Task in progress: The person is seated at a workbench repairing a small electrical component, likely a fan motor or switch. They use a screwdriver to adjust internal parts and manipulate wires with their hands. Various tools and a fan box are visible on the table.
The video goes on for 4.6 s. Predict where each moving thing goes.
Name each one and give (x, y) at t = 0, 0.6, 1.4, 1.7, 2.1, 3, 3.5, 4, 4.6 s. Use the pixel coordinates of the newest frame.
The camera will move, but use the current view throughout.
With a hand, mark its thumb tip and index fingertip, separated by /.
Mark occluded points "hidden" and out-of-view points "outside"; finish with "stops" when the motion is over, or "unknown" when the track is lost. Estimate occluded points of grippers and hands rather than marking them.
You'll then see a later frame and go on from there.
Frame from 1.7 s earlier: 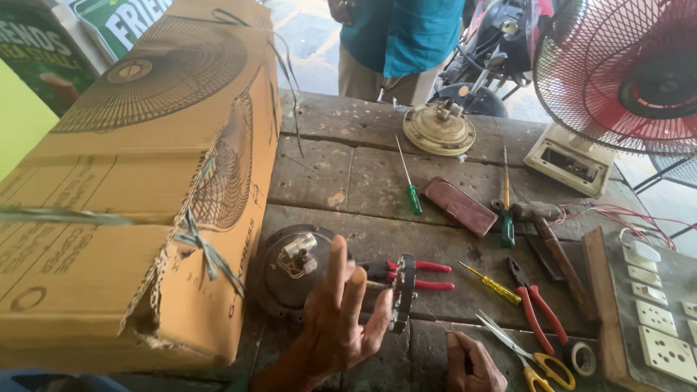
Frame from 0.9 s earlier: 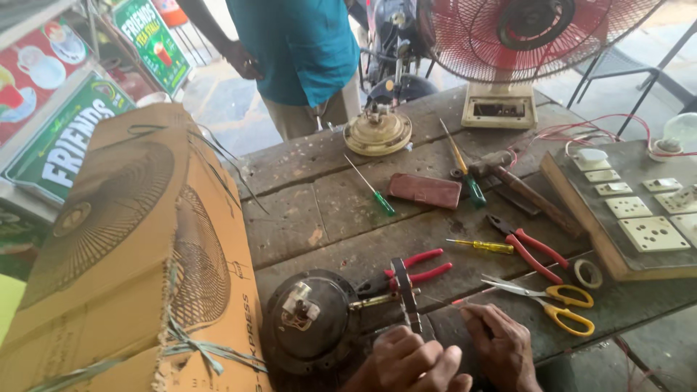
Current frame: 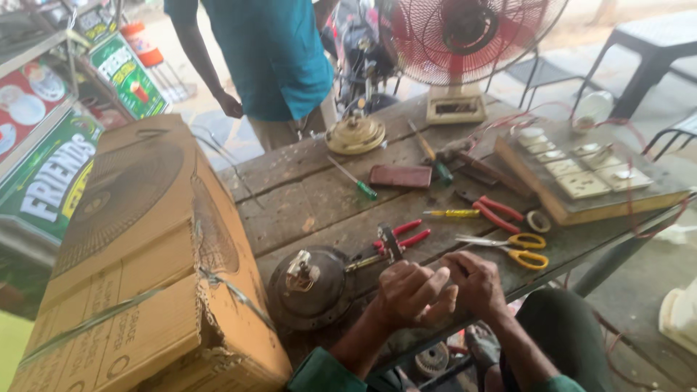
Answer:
left hand: (452, 285)/(446, 270) (333, 231)/(285, 208) (294, 227)/(308, 192) (362, 222)/(350, 191) (379, 275)/(365, 253) (375, 282)/(369, 268) (379, 276)/(366, 261) (383, 249)/(370, 236) (450, 272)/(440, 260)
right hand: (447, 263)/(447, 255) (443, 257)/(445, 252) (462, 266)/(465, 261) stops

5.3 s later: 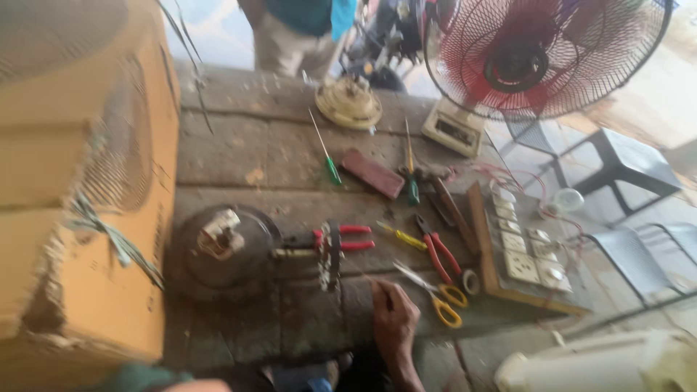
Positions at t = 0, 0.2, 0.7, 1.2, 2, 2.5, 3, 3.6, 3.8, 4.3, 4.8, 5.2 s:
left hand: (311, 362)/(304, 359) (285, 292)/(280, 283) (280, 291)/(280, 269) (281, 291)/(280, 270) (285, 287)/(283, 264) (279, 293)/(286, 267) (276, 294)/(285, 269) (277, 292)/(283, 267) (276, 291)/(281, 267) (270, 287)/(276, 262) stops

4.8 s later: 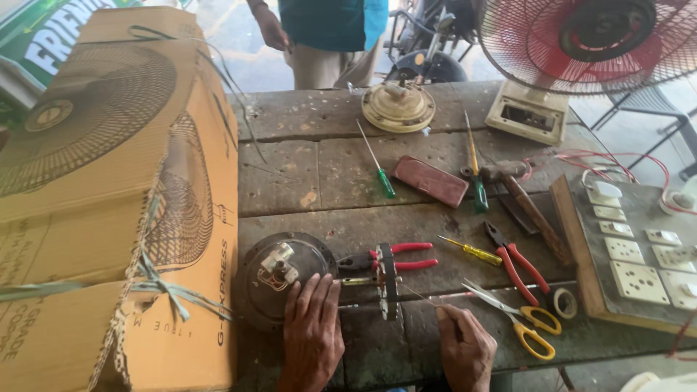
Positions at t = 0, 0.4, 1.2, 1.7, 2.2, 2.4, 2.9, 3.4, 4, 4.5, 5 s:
black fan stator with metal shaft: (387, 281) (387, 281) (387, 281) (387, 281) (387, 281) (381, 273) (385, 273) (384, 267) (392, 266) (387, 266) (376, 263)
left hand: (334, 308)/(334, 281) (333, 307)/(330, 280) (338, 313)/(332, 288) (338, 305)/(333, 281) (355, 300)/(349, 280) (377, 306)/(372, 282) (411, 291)/(385, 263) (404, 280)/(390, 253) (421, 292)/(422, 272) (412, 297)/(414, 284) (415, 315)/(413, 298)
right hand: (441, 311)/(444, 306) (438, 309)/(439, 305) (438, 309)/(441, 304) (436, 304)/(436, 301) (435, 299)/(438, 297) (435, 299)/(437, 297) (441, 301)/(443, 299) (447, 304)/(448, 302) (452, 313)/(451, 308) (463, 330)/(454, 325) (457, 304)/(452, 299)

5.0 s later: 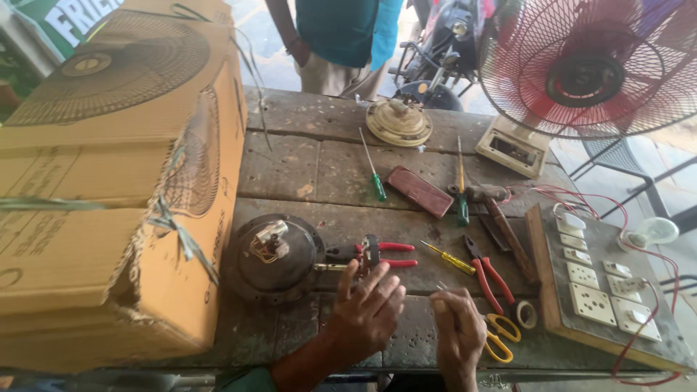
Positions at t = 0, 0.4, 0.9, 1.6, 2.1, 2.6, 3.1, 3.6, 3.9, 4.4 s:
black fan stator with metal shaft: (369, 257) (368, 254) (378, 264) (378, 265) (381, 263) (382, 269) (387, 278) (385, 266) (384, 262) (374, 259)
thin copper wire: hidden hidden (393, 267) (399, 264) (403, 262) (407, 279) (411, 296) (412, 293) hidden hidden
left hand: (399, 307)/(400, 291) (402, 313)/(401, 294) (371, 274)/(371, 275) (371, 265)/(371, 266) (374, 264)/(373, 265) (371, 264)/(372, 267) (379, 271)/(377, 261) (404, 306)/(406, 272) (398, 300)/(403, 281) (392, 292)/(400, 277)
right hand: (440, 303)/(435, 299) (406, 274)/(400, 272) (399, 266)/(400, 265) (403, 260)/(401, 257) (416, 263)/(416, 263) (436, 290)/(437, 289) (429, 307)/(428, 301) (424, 305)/(424, 301) (425, 308)/(424, 302) (419, 298)/(418, 295)

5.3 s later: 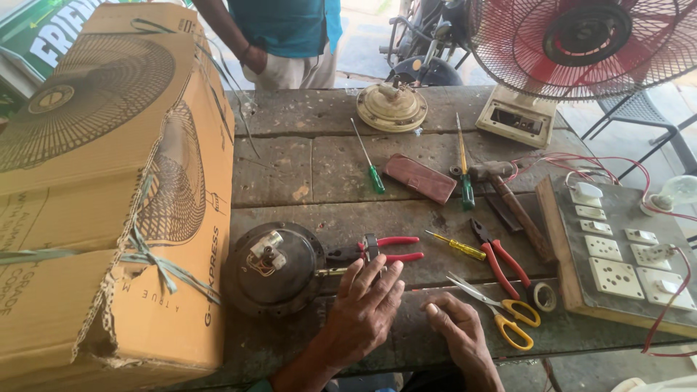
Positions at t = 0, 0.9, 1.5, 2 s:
left hand: (397, 303)/(402, 282) (404, 311)/(399, 296) (366, 275)/(366, 274) (368, 268)/(368, 269)
right hand: (431, 309)/(424, 311) (402, 276)/(398, 273) (401, 262)/(400, 260) (401, 263)/(401, 261)

